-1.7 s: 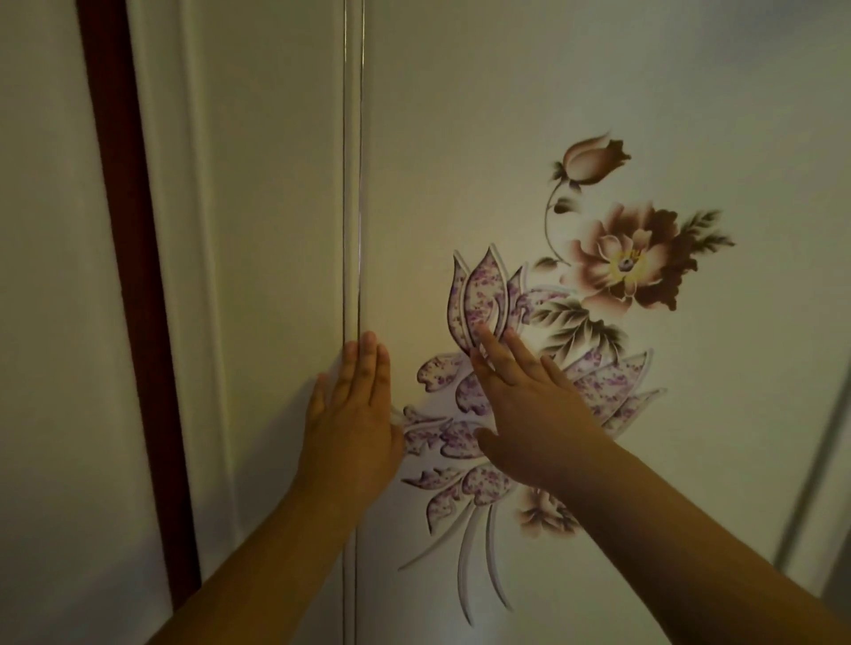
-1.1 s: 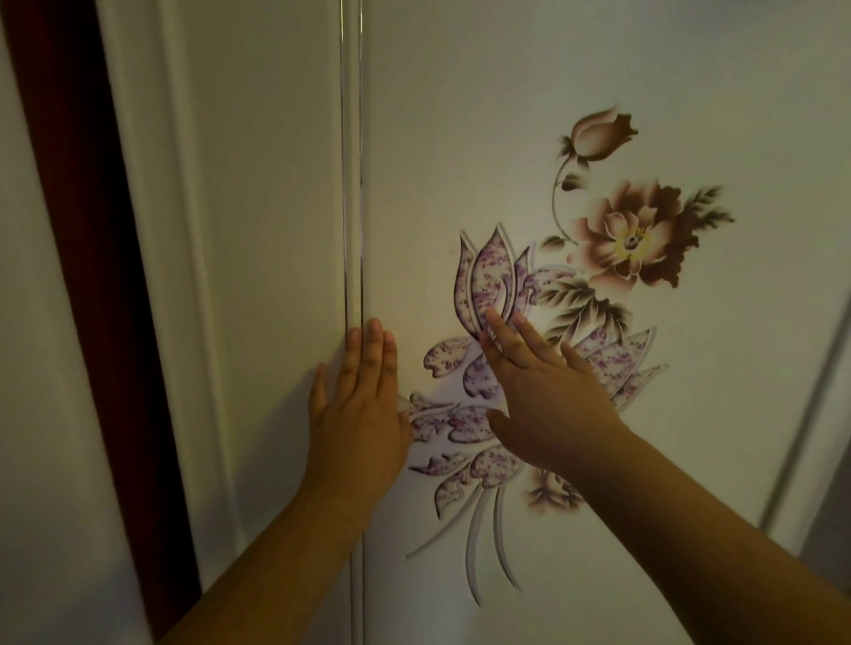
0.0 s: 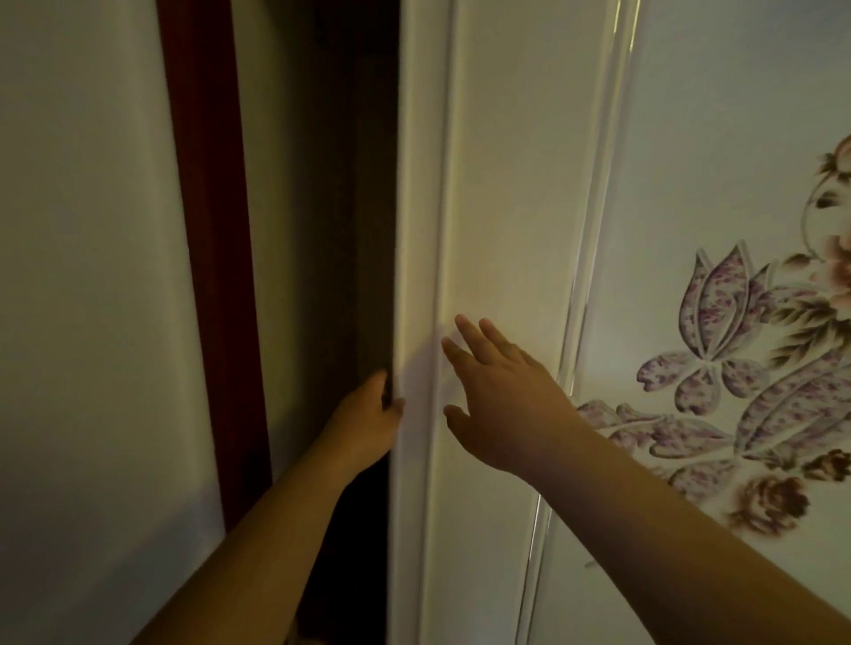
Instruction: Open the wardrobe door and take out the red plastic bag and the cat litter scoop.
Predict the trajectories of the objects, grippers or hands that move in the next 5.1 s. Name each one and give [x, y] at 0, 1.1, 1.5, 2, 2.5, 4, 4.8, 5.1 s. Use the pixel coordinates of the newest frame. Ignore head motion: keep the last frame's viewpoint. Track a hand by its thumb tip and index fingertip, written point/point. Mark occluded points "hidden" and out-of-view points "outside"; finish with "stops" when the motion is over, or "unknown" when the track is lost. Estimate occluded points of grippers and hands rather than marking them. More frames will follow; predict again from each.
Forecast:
white sliding wardrobe door with flower pattern: [707, 362] [699, 363] [671, 359] [676, 361] [677, 368] [448, 566] stops
left hand: [413, 395]/[401, 374] [429, 417]/[420, 412] [417, 412]/[413, 409] [411, 416]/[405, 412] [404, 420]/[398, 417] [143, 534]/[151, 507] [159, 452]/[172, 434] [183, 446]/[195, 429]
right hand: [444, 399]/[444, 325] [415, 404]/[445, 326] [398, 409]/[436, 329] [401, 415]/[431, 329] [400, 426]/[426, 339] [278, 546]/[307, 502] [250, 486]/[275, 466] [262, 486]/[284, 486]

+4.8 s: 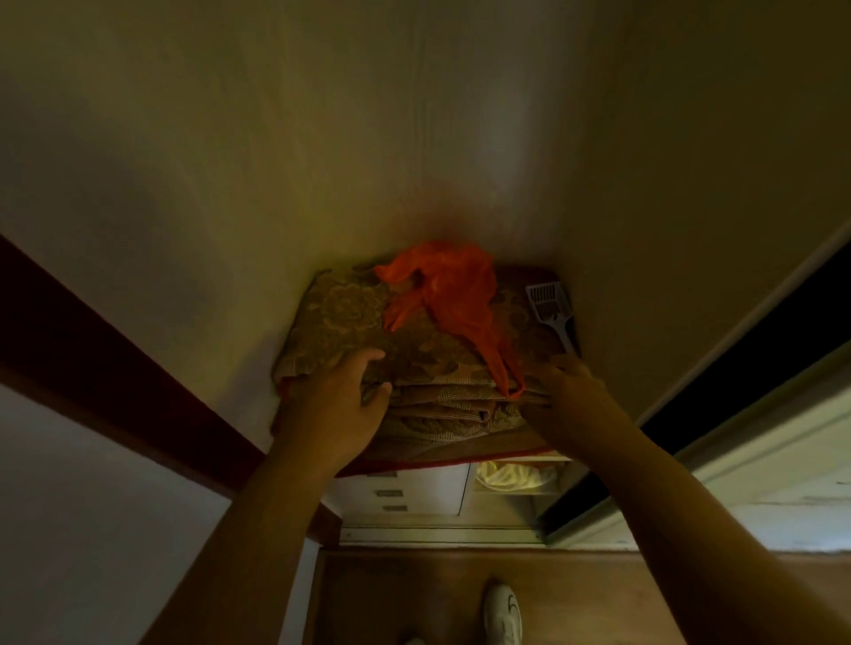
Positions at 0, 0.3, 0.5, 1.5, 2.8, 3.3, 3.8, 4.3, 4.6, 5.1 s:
red plastic bag: [455, 290] [455, 290] [455, 290] [430, 276] [443, 370] [405, 336] [471, 363] [466, 407] [459, 400] [487, 414]
left hand: [388, 385]/[381, 352] [402, 365]/[396, 335] [411, 361]/[405, 334] [436, 335]/[423, 294] [407, 310]/[409, 262] [346, 259]/[311, 166] [441, 384]/[440, 278] [413, 336]/[444, 313] [437, 319]/[418, 235] [453, 353]/[444, 272]
right hand: [520, 407]/[522, 368] [493, 384]/[499, 370] [481, 397]/[486, 388] [465, 291]/[460, 271] [438, 341]/[516, 253] [500, 395]/[507, 362] [426, 298]/[416, 286] [388, 388]/[399, 267] [455, 309]/[451, 299] [431, 303]/[473, 259]

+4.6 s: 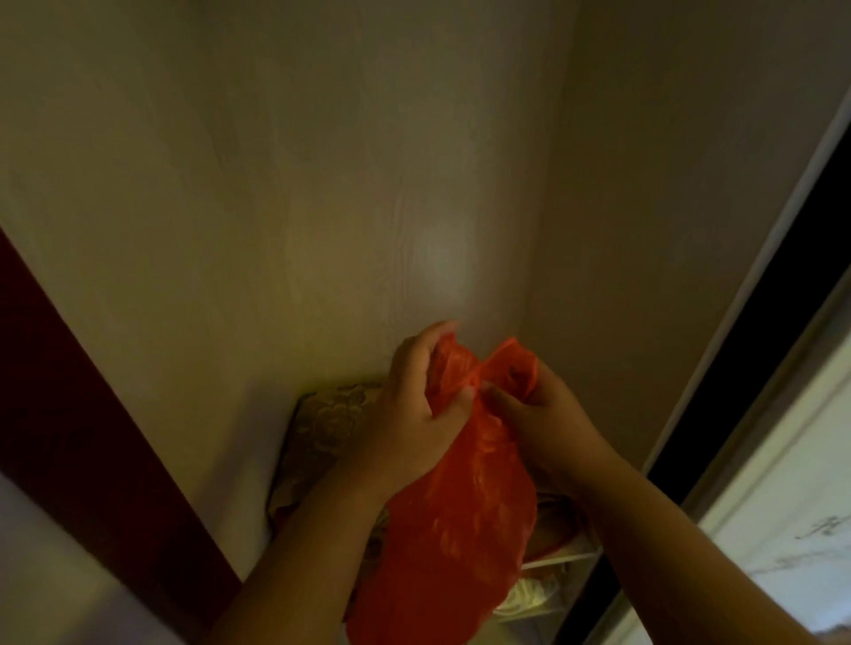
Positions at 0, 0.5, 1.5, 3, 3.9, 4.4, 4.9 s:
red plastic bag: [459, 499] [490, 512] [452, 510] [486, 510] [443, 450] stops
left hand: [476, 389]/[456, 324] [482, 423]/[466, 356] [427, 381]/[443, 370] [468, 431]/[476, 421] [432, 411]/[436, 401] [432, 418]/[437, 409] [429, 416]/[435, 408]
right hand: [483, 383]/[478, 376] [475, 374]/[497, 340] [469, 448]/[457, 413] [478, 417]/[449, 433] [517, 429]/[524, 413] [500, 436]/[508, 422] [519, 432]/[523, 436]

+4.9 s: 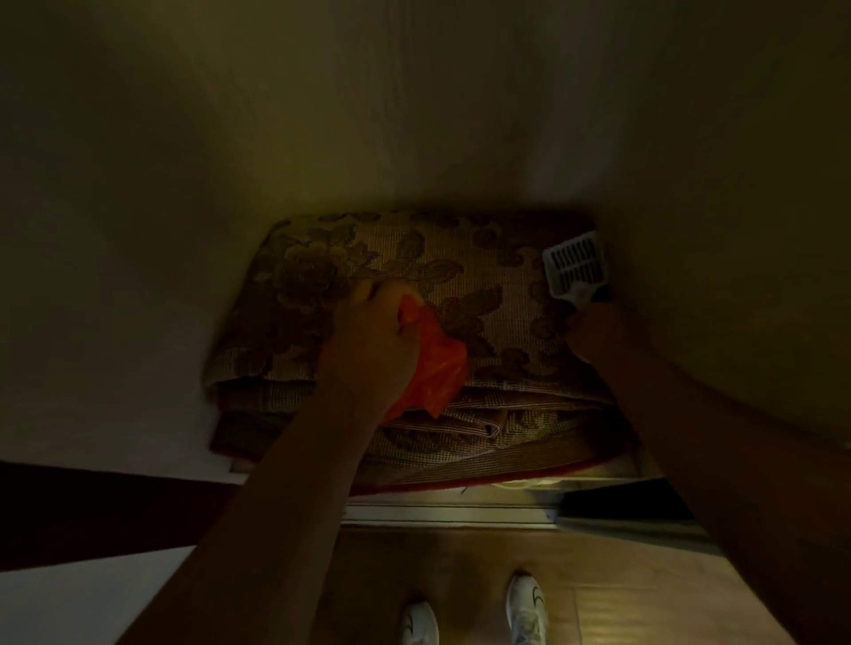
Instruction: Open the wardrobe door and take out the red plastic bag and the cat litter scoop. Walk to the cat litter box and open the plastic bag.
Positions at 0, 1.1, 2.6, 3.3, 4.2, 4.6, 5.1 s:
red plastic bag: [425, 362] [592, 537] hidden hidden hidden hidden hidden
left hand: [409, 312]/[423, 298] [594, 381]/[663, 366] unknown
right hand: [567, 324]/[573, 329] outside unknown

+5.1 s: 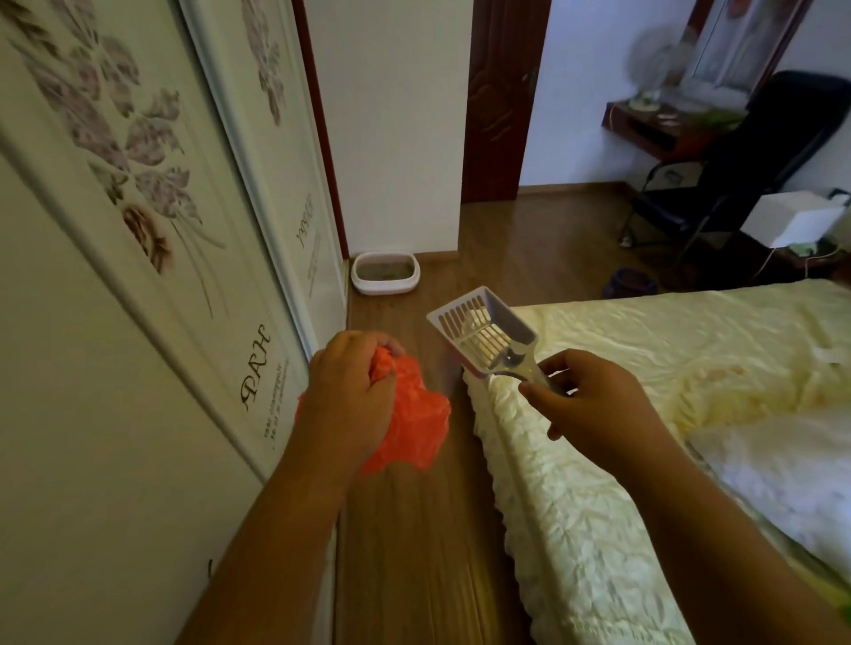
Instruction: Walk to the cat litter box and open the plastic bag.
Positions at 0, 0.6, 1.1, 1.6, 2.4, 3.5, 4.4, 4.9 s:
red plastic bag: [406, 415] [414, 297] [436, 240] [411, 195] [364, 155] [374, 124] [369, 126] [367, 144]
gray slotted cat litter scoop: [495, 343] [463, 246] [476, 200] [455, 167] [413, 141] [406, 114] [397, 115] [395, 132]
left hand: [388, 360]/[403, 356] [401, 265]/[412, 255] [425, 214]/[431, 209] [404, 169]/[407, 168] [355, 137]/[361, 133] [370, 110]/[373, 107] [364, 116]/[366, 112] [361, 136]/[365, 132]
right hand: [521, 380]/[533, 369] [479, 264]/[485, 263] [488, 216]/[494, 213] [463, 180]/[471, 175] [421, 151]/[425, 150] [410, 121]/[415, 121] [403, 119]/[407, 121] [399, 135]/[403, 137]

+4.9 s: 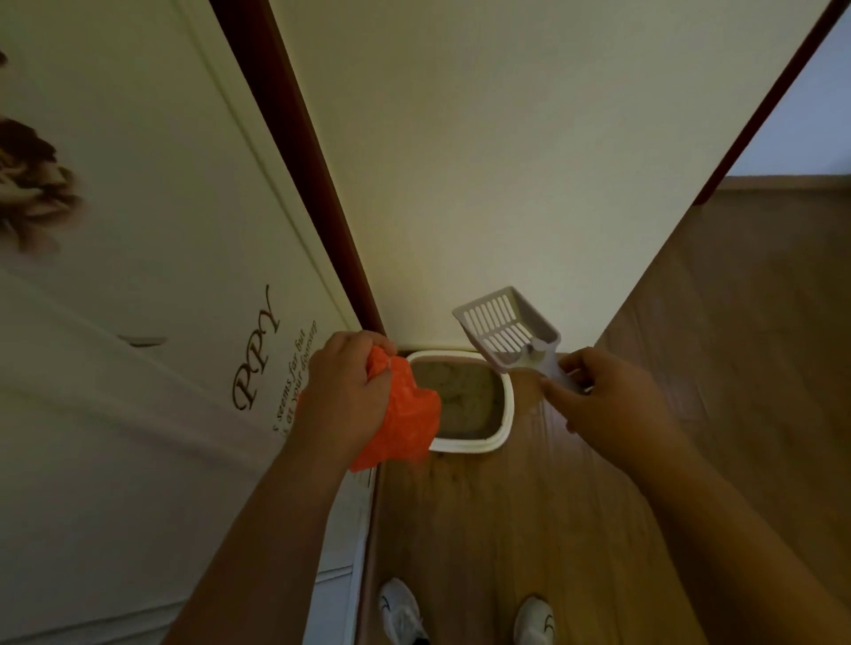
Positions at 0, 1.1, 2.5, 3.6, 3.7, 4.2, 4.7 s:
red plastic bag: [399, 415] [447, 464] [477, 440] [473, 446] [471, 445] [482, 456] [474, 448]
gray slotted cat litter scoop: [520, 340] [493, 422] [474, 402] [479, 397] [484, 394] [495, 391] [484, 396]
left hand: [381, 363]/[397, 348] [442, 438]/[447, 434] [479, 434]/[471, 411] [452, 426]/[463, 419] [452, 419]/[461, 414] [473, 438]/[464, 423] [467, 443]/[474, 440]
right hand: [537, 379]/[550, 361] [500, 448]/[505, 441] [478, 425]/[484, 414] [482, 430]/[483, 426] [487, 427]/[487, 421] [492, 415]/[492, 413] [487, 421]/[487, 416]

